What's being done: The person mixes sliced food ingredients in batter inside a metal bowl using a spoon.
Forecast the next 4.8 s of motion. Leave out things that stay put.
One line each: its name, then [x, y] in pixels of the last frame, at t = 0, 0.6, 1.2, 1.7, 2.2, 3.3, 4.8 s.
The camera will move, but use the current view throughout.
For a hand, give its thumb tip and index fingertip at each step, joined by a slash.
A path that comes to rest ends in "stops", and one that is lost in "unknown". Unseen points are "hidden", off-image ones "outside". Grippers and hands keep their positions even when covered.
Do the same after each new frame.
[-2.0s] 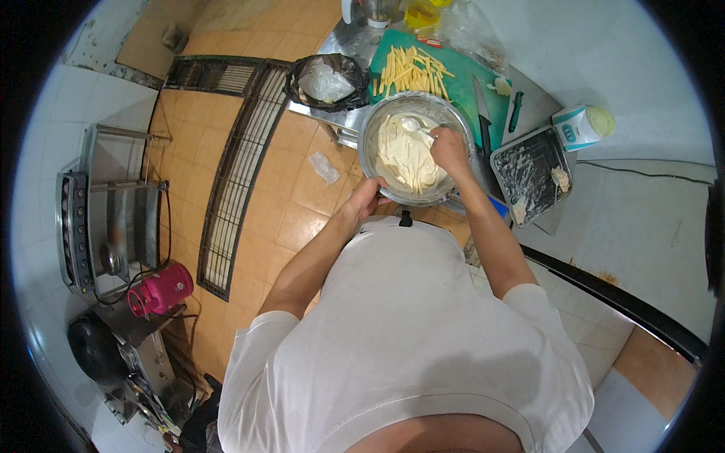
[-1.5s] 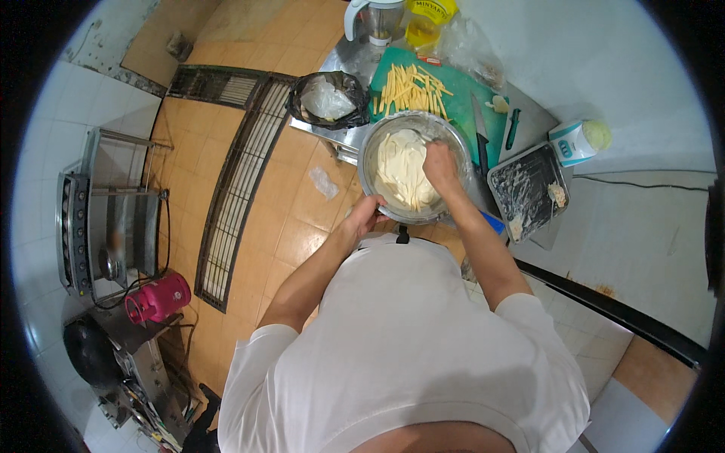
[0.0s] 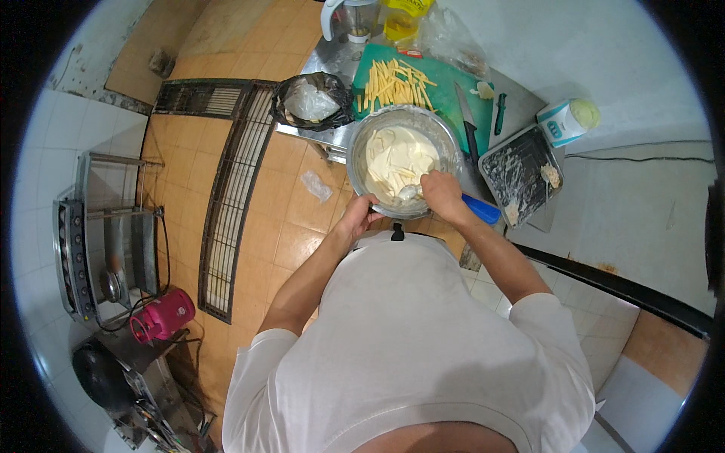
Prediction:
metal spoon: [415, 190] [435, 160] [425, 157] [416, 158] [409, 161] [408, 156] [417, 170]
right hand: [430, 185]/[430, 186] [447, 166]/[448, 168] [442, 165]/[441, 164] [433, 165]/[432, 165] [424, 168]/[424, 163] [416, 166]/[414, 164] [431, 172]/[426, 170]

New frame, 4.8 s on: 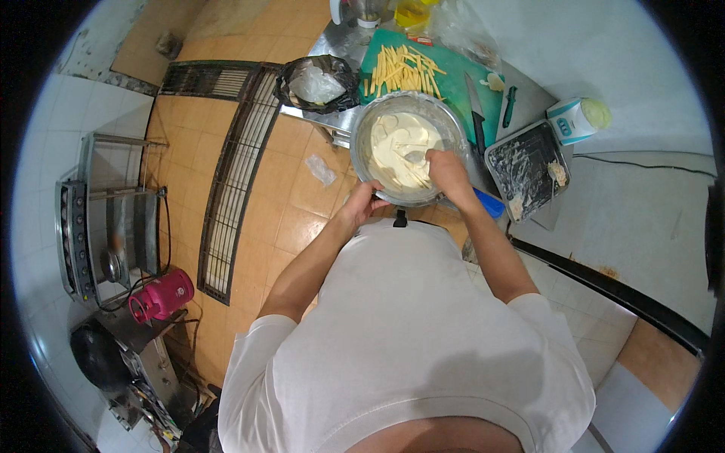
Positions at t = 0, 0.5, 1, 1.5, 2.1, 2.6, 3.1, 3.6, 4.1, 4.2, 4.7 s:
metal spoon: [421, 157] [420, 156] [421, 152] [433, 147] [435, 145] [437, 141] [405, 169] [426, 148] [426, 162] [421, 171] [415, 176]
right hand: [436, 160]/[431, 159] [432, 161]/[431, 160] [433, 161]/[429, 160] [442, 154]/[438, 152] [443, 152]/[438, 148] [444, 149]/[441, 151] [421, 171]/[418, 170] [436, 155]/[436, 157] [441, 163]/[439, 163] [440, 166]/[436, 166] [432, 170]/[433, 171]

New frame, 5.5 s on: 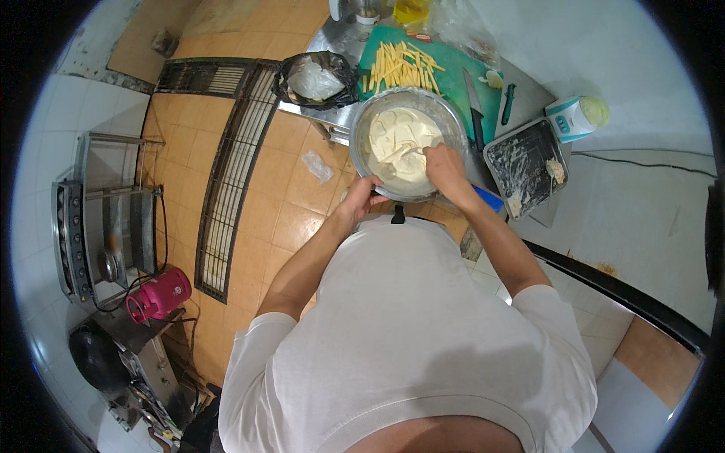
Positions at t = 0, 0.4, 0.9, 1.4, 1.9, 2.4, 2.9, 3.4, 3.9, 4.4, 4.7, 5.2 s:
metal spoon: [419, 151] [415, 161] [426, 163] [421, 165] [417, 160] [419, 158] [414, 141] [435, 119] [407, 146] [436, 133] [405, 153] [418, 160]
right hand: [431, 158]/[431, 160] [431, 165]/[428, 166] [439, 160]/[438, 162] [435, 155]/[436, 159] [432, 164]/[431, 166] [430, 157]/[430, 160] [428, 160]/[424, 153] [443, 133]/[443, 134] [421, 160]/[411, 152] [441, 146]/[441, 147] [415, 161]/[411, 159] [425, 170]/[423, 171]

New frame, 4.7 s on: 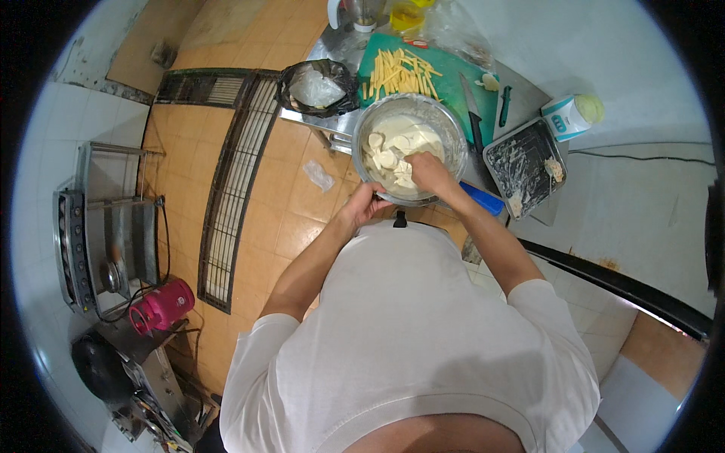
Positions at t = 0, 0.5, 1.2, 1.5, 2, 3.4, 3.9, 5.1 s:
metal spoon: [406, 159] [418, 165] [405, 149] [403, 160] [406, 148] [406, 146] [424, 141] [410, 142]
right hand: [415, 166]/[411, 164] [425, 174]/[423, 175] [410, 157]/[409, 158] [417, 167]/[411, 164] [417, 164]/[412, 160] [422, 155]/[416, 154] [431, 145]/[428, 144] [434, 149]/[425, 144]

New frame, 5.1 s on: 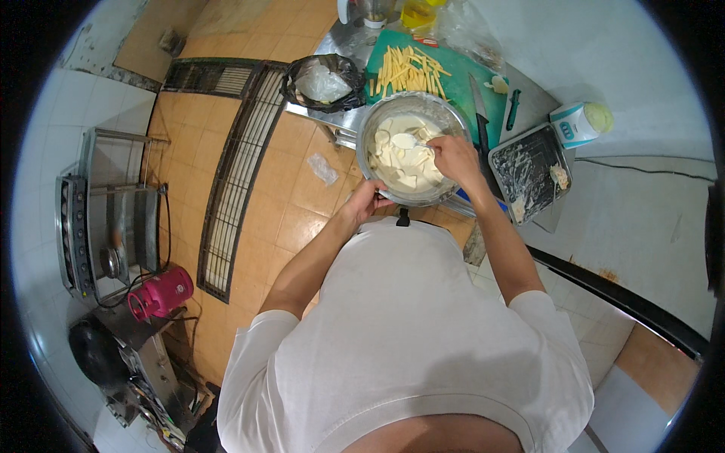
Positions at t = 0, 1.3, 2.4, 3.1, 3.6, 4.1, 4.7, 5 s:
metal spoon: [416, 142] [412, 135] [389, 145] [388, 145] [387, 144] [390, 150] stops
right hand: [439, 150]/[430, 144] [439, 144]/[430, 138] [423, 155]/[409, 146] unknown

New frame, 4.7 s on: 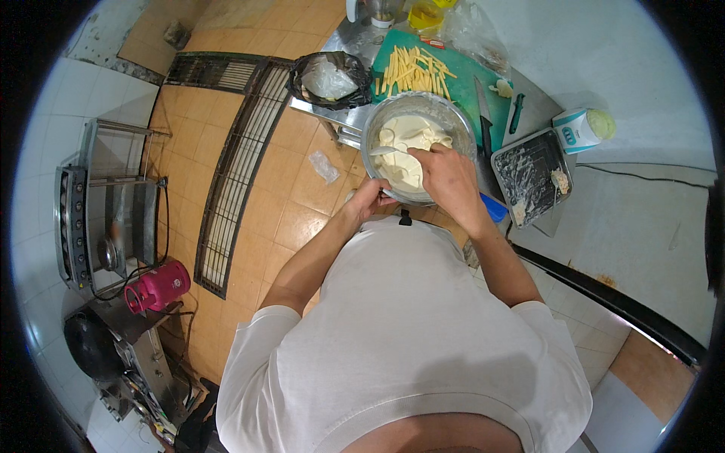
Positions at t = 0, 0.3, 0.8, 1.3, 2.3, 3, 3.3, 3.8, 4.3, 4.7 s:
metal spoon: [395, 150] [395, 150] [438, 129] [419, 138] [405, 125] [411, 118] [411, 116] [435, 122] [426, 132] [418, 142]

